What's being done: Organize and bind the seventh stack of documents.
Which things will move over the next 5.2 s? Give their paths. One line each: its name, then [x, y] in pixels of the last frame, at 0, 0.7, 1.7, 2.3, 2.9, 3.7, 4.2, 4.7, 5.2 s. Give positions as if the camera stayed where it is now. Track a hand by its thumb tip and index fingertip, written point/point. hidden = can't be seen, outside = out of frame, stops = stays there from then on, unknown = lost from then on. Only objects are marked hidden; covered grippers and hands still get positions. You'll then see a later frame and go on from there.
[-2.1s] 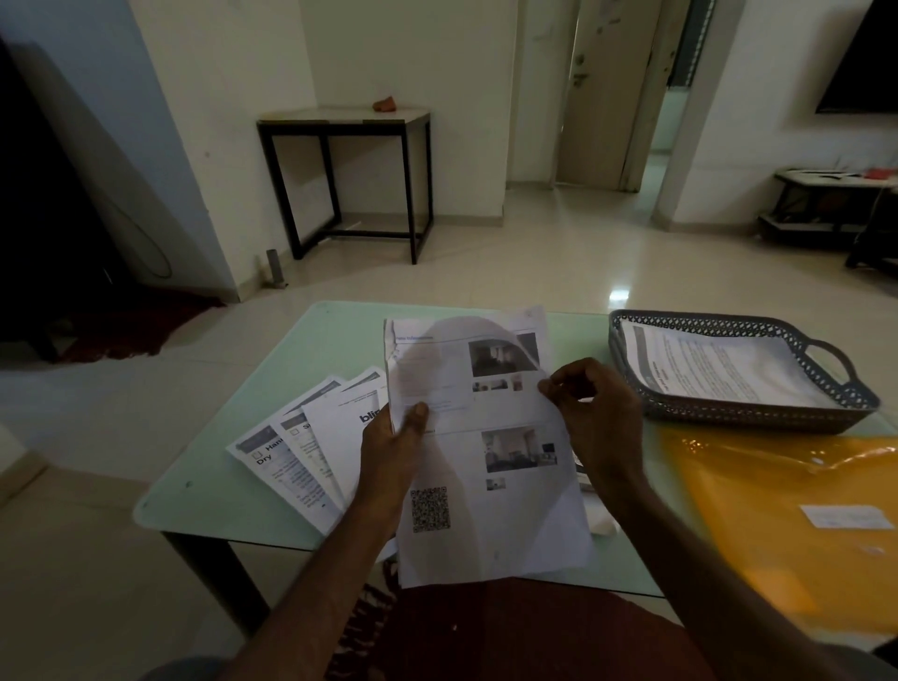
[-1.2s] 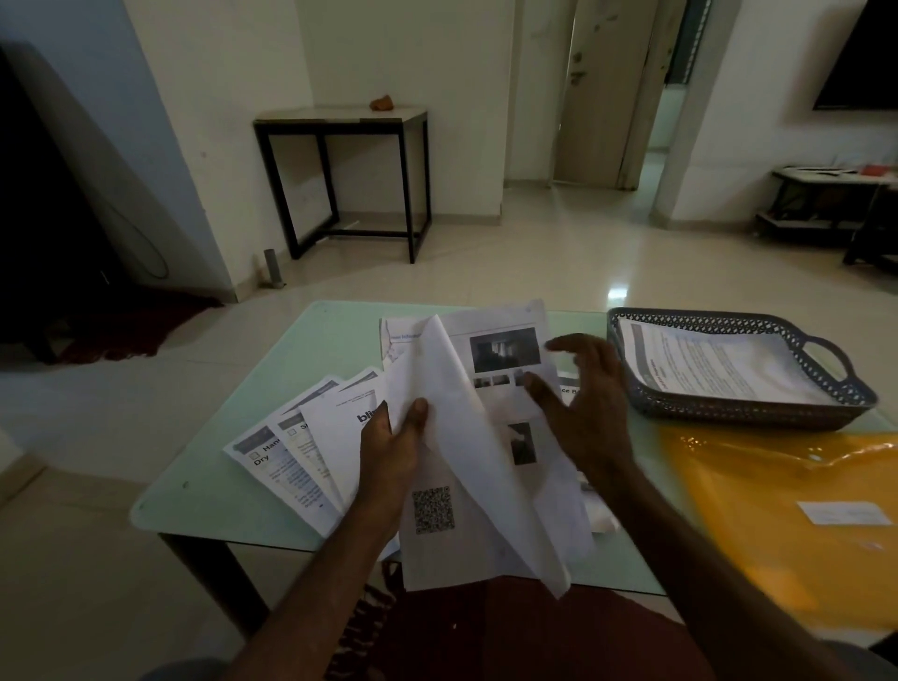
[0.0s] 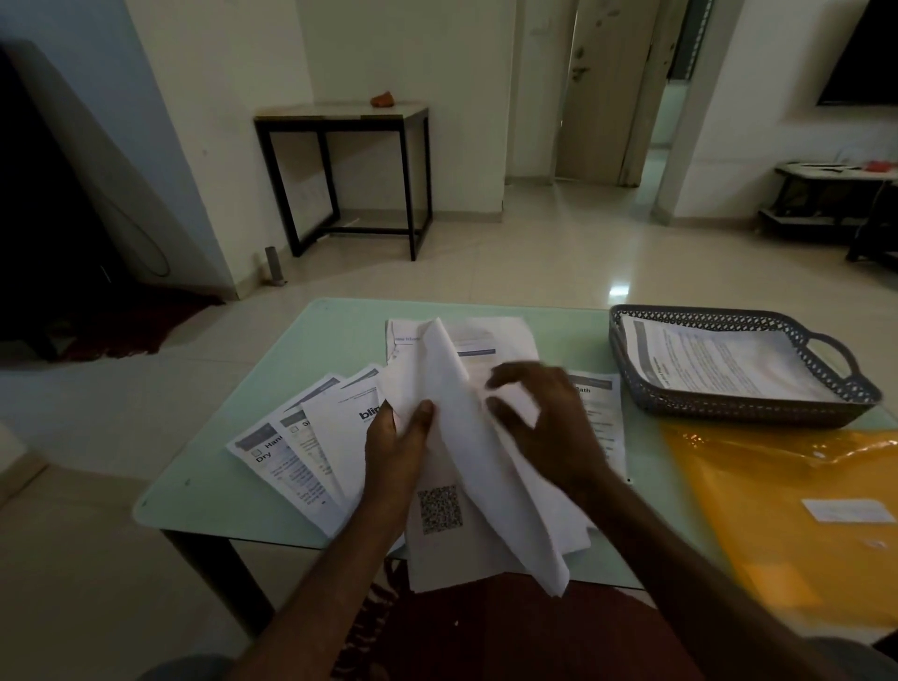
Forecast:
left hand: [428, 399]/[421, 395] [425, 403]/[417, 387] [437, 405]/[427, 398] [430, 400]/[414, 388] [430, 398]/[419, 392] [436, 402]/[419, 394] [399, 380]/[427, 385] [431, 399]/[417, 385] [425, 401]/[409, 395]
right hand: [492, 403]/[492, 382] [495, 406]/[486, 393] [552, 371]/[572, 361] [518, 382]/[527, 375] [519, 386]/[527, 360] [550, 371]/[559, 362] [457, 452]/[445, 426] [532, 386]/[552, 364] [537, 376]/[555, 375]

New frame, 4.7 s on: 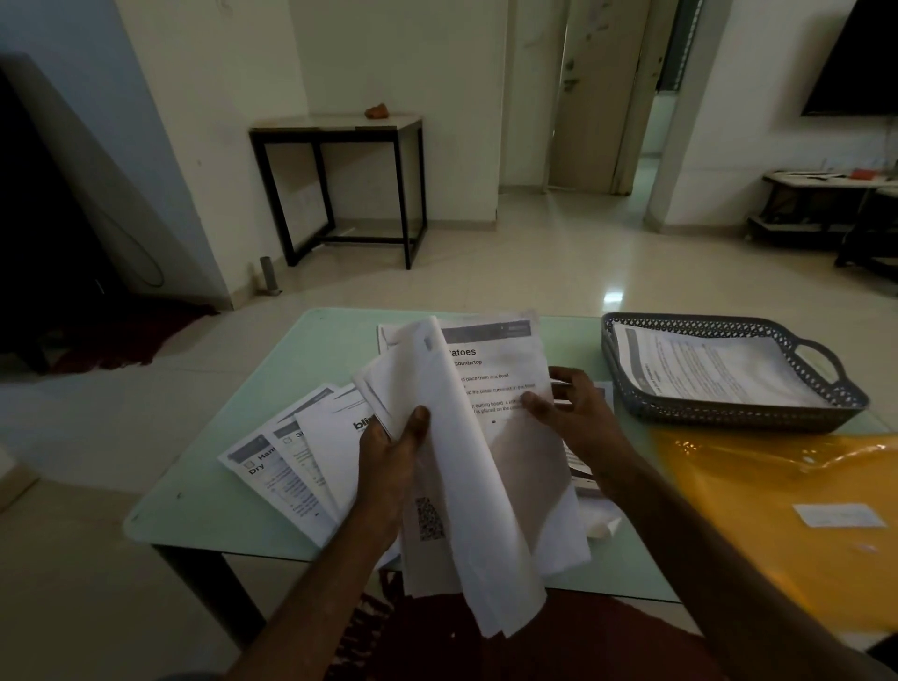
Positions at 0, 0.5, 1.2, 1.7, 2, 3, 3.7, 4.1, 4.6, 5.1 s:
paper stack with photos and QR code: [480, 461] [477, 462] [473, 468] [485, 465] [484, 463] [473, 466] [474, 458] [465, 483] [457, 398] [423, 339]
left hand: [424, 409]/[409, 395] [418, 411]/[402, 404] [423, 411]/[415, 405] [429, 413]/[419, 400] [429, 415]/[417, 400] [421, 410]/[411, 396] [409, 409]/[407, 401] [412, 402]/[407, 427] [409, 394]/[404, 382] [403, 383]/[388, 389]
right hand: [523, 395]/[543, 372] [528, 385]/[546, 383] [477, 417]/[470, 403] [541, 384]/[561, 367] [549, 382]/[565, 374] [478, 433]/[484, 421] [513, 395]/[545, 370] [467, 439]/[474, 426] [504, 413]/[505, 391] [503, 439]/[506, 420]

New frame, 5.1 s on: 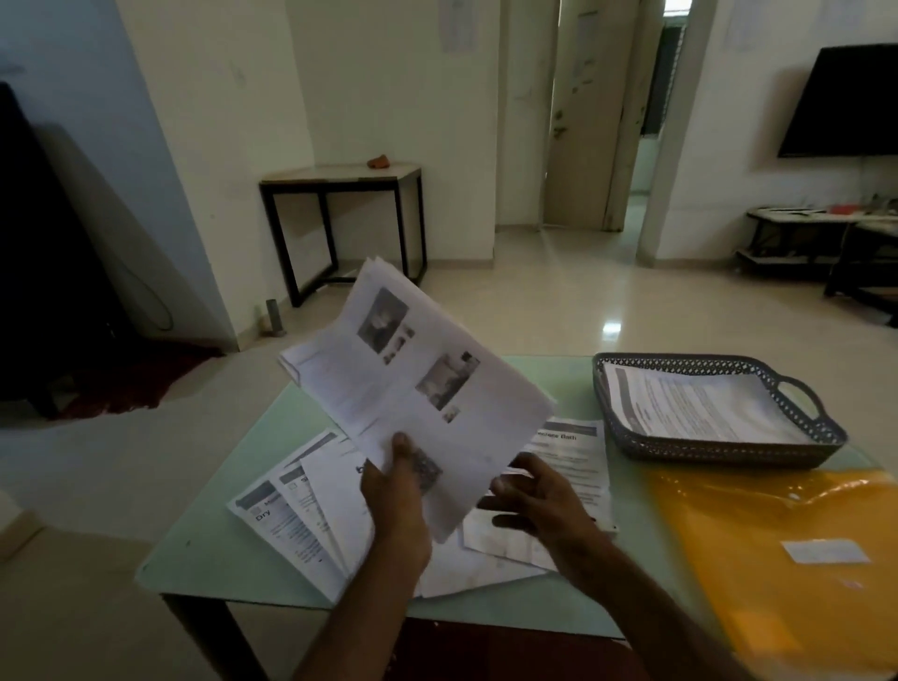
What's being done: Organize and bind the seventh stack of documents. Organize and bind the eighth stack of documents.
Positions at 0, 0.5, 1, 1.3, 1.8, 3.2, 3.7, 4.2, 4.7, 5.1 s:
paper stack with photos and QR code: [418, 390] [641, 387] [704, 394] [690, 407] stops
paper stack with Bath Amenities cover sheet: [435, 541] [435, 541] [435, 541] [435, 541] [435, 541] [434, 509] [394, 482] [413, 490] [407, 477] [405, 488]
white and yellow-green stapler: [576, 526] [576, 526] [576, 526] [576, 526] [576, 526] [561, 503] [597, 514] stops
left hand: [400, 433]/[387, 438] [529, 375]/[530, 374] [644, 374]/[629, 370] [649, 390]/[610, 384] [447, 439]/[440, 444] [394, 485]/[391, 498] [337, 461]/[337, 460] [352, 470]/[354, 465] [364, 470]/[359, 455] [350, 474]/[346, 459]
right hand: [494, 485]/[497, 466] [738, 421]/[723, 403] [771, 391]/[789, 380] [762, 411]/[782, 388] [571, 472]/[577, 469] [545, 517]/[562, 487] [498, 514]/[535, 485] [528, 469]/[539, 464] [490, 464]/[508, 474] [511, 515]/[531, 480]

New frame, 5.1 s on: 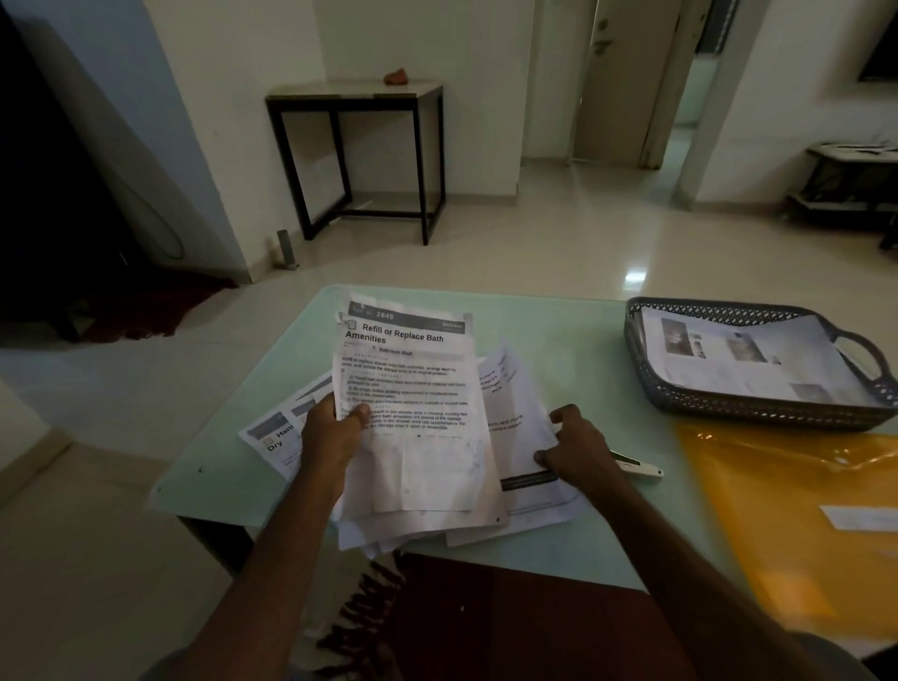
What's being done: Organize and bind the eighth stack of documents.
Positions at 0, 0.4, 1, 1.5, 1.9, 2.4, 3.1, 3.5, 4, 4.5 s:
paper stack with Bath Amenities cover sheet: [421, 425] [435, 400] [398, 410] [409, 408] [371, 388] [387, 410] [422, 402] [338, 372] [379, 387] [400, 401]
left hand: [364, 408]/[360, 394] [382, 394]/[375, 379] [338, 396]/[335, 380] [352, 396]/[349, 382] [317, 382]/[310, 366] [329, 396]/[323, 380] [373, 391]/[366, 372] [281, 379]/[268, 368] [323, 386]/[313, 371] [351, 393]/[344, 375]
right hand: [531, 459]/[554, 426] [534, 399]/[533, 393] [510, 467]/[547, 423] [531, 404]/[531, 403] [476, 435]/[467, 433] [515, 468]/[541, 430] [499, 393]/[475, 398] [475, 451]/[495, 451] [520, 447]/[549, 421] [528, 456]/[547, 428]

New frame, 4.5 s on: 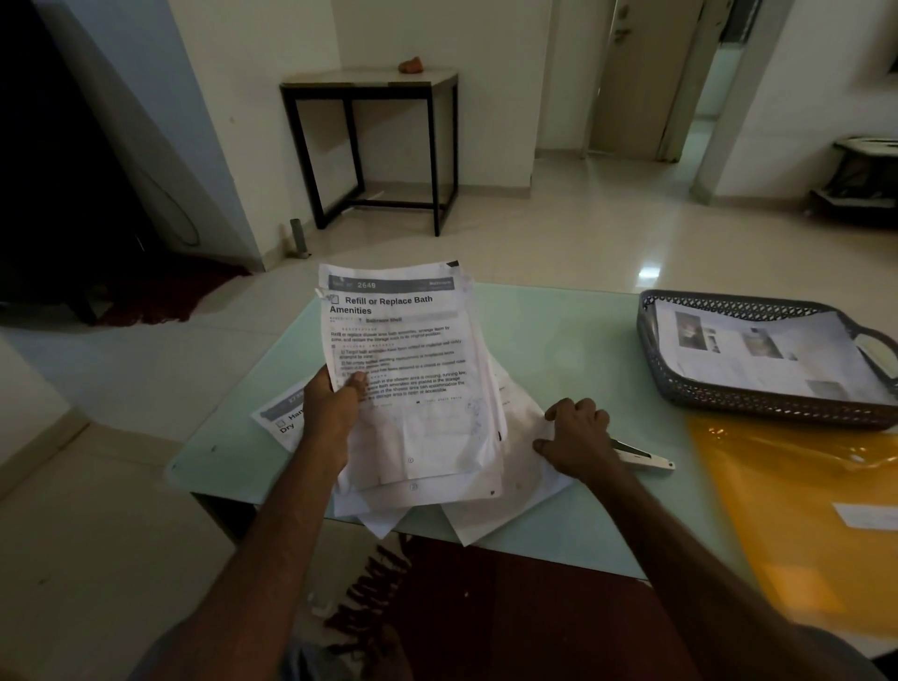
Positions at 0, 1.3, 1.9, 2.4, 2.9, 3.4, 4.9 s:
paper stack with Bath Amenities cover sheet: [410, 389] [383, 372] [415, 396] [457, 397] [478, 359] [478, 343] [474, 344]
left hand: [362, 377]/[355, 359] [324, 364]/[317, 352] [358, 378]/[357, 363] [399, 372]/[392, 365] [418, 351]/[412, 357] [445, 391]/[435, 387] [441, 366]/[428, 360]
right hand: [536, 444]/[555, 417] [486, 425]/[505, 434] [539, 417]/[540, 421] [520, 417]/[504, 373] [513, 370]/[520, 347] [505, 391]/[509, 375] [487, 383]/[499, 374]

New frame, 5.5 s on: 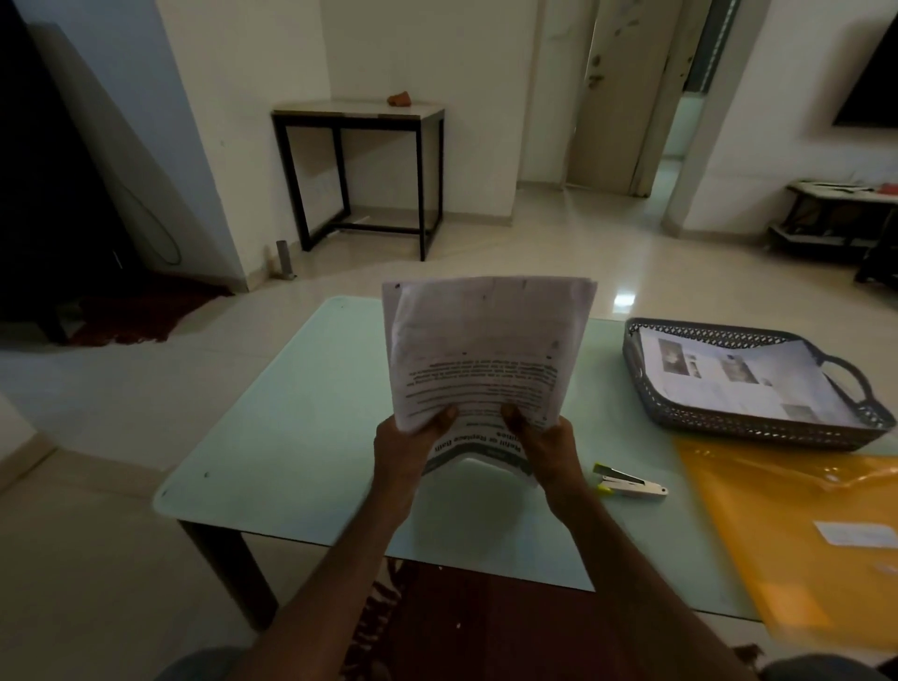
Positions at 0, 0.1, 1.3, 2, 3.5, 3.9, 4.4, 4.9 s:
paper stack with Bath Amenities cover sheet: [484, 374] [484, 369] [455, 346] [491, 367] [470, 354] [479, 384] [522, 427] [518, 381]
white and yellow-green stapler: [629, 483] [629, 483] hidden [572, 424] [587, 442] [597, 474] stops
left hand: [457, 411]/[440, 408] [453, 406]/[439, 406] [433, 396]/[416, 399] [451, 409]/[431, 407] [439, 404]/[423, 401] [432, 400]/[420, 408] [465, 410]/[445, 432] [434, 377]/[434, 401]
right hand: [504, 411]/[506, 409] [502, 413]/[505, 409] [583, 482]/[601, 439] [538, 421]/[568, 424] [551, 447]/[564, 433] [567, 425]/[560, 404] [539, 345]/[549, 307] [577, 400]/[579, 376]

